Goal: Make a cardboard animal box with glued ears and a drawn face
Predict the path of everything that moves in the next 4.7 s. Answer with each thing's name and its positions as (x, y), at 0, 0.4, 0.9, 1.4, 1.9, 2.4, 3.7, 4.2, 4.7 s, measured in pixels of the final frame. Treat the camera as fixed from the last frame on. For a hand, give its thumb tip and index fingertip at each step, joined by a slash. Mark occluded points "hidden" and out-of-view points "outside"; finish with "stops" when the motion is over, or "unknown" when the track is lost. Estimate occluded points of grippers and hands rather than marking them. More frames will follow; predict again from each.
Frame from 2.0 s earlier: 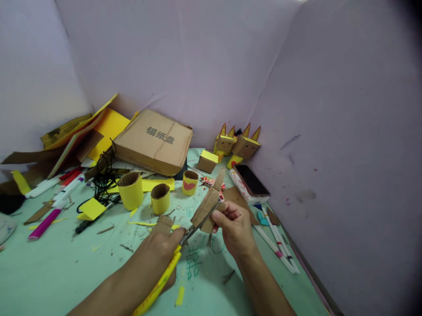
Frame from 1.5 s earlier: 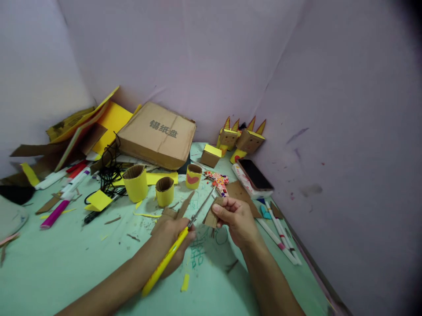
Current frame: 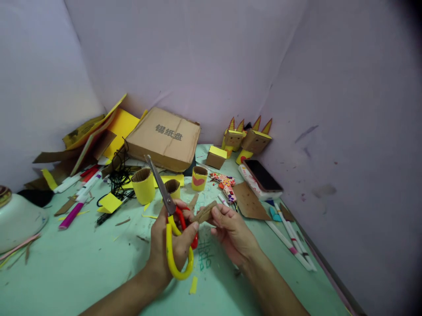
scissors with red and yellow handles: (172, 219) (173, 220) (178, 226) (179, 227) (177, 228) (179, 231) (180, 227) (184, 226) (189, 226)
brown cardboard ear piece: (206, 212) (206, 212) (208, 215) (208, 215) (207, 217) (208, 217) (207, 216) (232, 201) (233, 199)
left hand: (199, 221)/(185, 210) (200, 222)/(185, 210) (203, 225)/(191, 217) (201, 222)/(192, 218) (203, 228)/(190, 220) (202, 227)/(192, 221) (204, 223)/(193, 218) unknown
right hand: (209, 208)/(206, 209) (211, 208)/(209, 207) (212, 209)/(209, 209) (215, 210)/(209, 209) (214, 211)/(207, 211) (214, 212)/(208, 211) (215, 208)/(211, 210) (239, 193)/(244, 196) (245, 199)/(247, 197)

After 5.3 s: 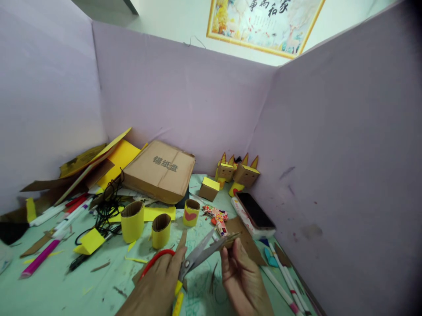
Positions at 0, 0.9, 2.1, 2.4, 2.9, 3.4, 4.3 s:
scissors with red and yellow handles: (181, 273) (182, 272) (179, 271) (180, 274) (179, 275) (172, 272) (175, 258)
brown cardboard ear piece: (226, 241) (219, 247) (212, 249) (211, 250) (212, 251) (209, 250) (198, 260)
left hand: (169, 287)/(184, 249) (164, 281)/(185, 250) (165, 277)/(185, 250) (162, 278)/(186, 251) (160, 284)/(186, 248) (176, 271)/(179, 276) (182, 264)/(183, 244)
right hand: (234, 242)/(236, 239) (230, 248)/(230, 242) (218, 252)/(216, 244) (218, 252)/(217, 247) (216, 251)/(216, 247) (216, 246)/(217, 242) (203, 257)/(202, 255)

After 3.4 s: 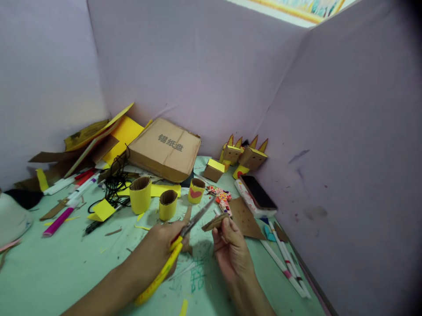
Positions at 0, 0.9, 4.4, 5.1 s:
scissors with red and yellow handles: (179, 239) (182, 227) (191, 250) (187, 244)
brown cardboard ear piece: (215, 222) (204, 230) (215, 232) (205, 239)
left hand: (183, 238)/(186, 242) (189, 233)/(190, 216) (199, 253)/(195, 259) (200, 251)/(196, 235)
right hand: (223, 219)/(222, 216) (211, 228)/(208, 226) (215, 225)/(216, 229) (204, 234)/(204, 238)

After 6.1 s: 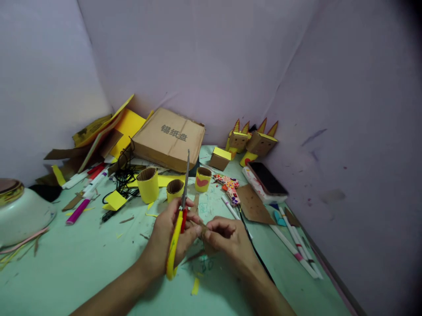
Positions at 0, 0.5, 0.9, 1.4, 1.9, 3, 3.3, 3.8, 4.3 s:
scissors with red and yellow handles: (181, 215) (178, 215) (177, 217) (180, 221) (192, 224) (194, 228) stops
brown cardboard ear piece: (201, 226) (211, 224) (210, 216) (210, 216) (236, 203) stops
left hand: (200, 225)/(192, 206) (196, 224)/(189, 208) (200, 222)/(189, 209) (199, 223)/(192, 211) (191, 232)/(202, 203) (181, 242)/(201, 209) (182, 242)/(202, 208) (180, 239)/(202, 207) (178, 234)/(200, 205)
right hand: (203, 232)/(206, 239) (207, 225)/(208, 223) (212, 217)/(212, 220) (214, 216)/(212, 217) (241, 205)/(241, 204) (243, 207)/(244, 205) (242, 208)/(242, 206) stops

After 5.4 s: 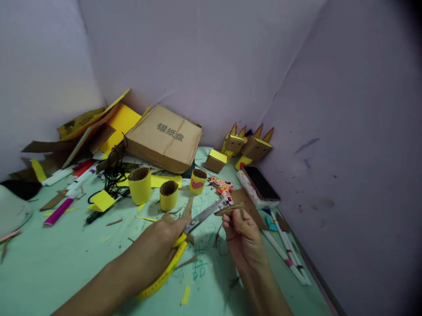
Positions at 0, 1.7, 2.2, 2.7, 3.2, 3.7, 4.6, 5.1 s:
scissors with red and yellow handles: (183, 234) hidden hidden hidden (65, 211) stops
brown cardboard ear piece: (229, 209) (233, 202) (224, 208) (207, 216) (199, 222) (201, 220) (197, 211) (197, 211)
brown cardboard ear piece: hidden hidden hidden hidden (194, 224) (192, 224) (193, 211) (193, 211)
right hand: (234, 211)/(233, 212) (232, 209)/(237, 206) (224, 211)/(228, 210) (207, 223)/(209, 220) (195, 230)/(198, 222) (199, 224)/(202, 219) (209, 204)/(210, 204) (209, 166)/(206, 151)

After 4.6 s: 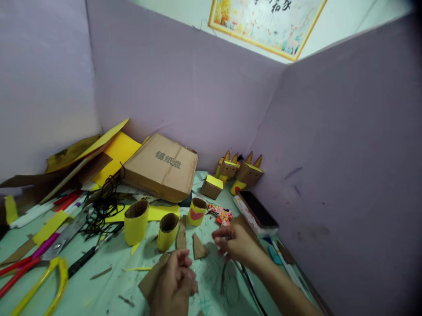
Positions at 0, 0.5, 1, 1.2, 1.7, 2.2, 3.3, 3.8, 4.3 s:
small cardboard box with yellow top: (212, 187) (210, 189) (226, 194) (223, 253) (228, 278) (218, 265) (225, 267) (220, 267) (223, 270)
right hand: (213, 237)/(213, 237) (207, 192)/(204, 176) (219, 193)/(223, 182) (213, 243)/(223, 228) outside/(247, 244) (228, 290)/(233, 233) (220, 288)/(223, 237) (223, 285)/(223, 240) (233, 276)/(226, 235)

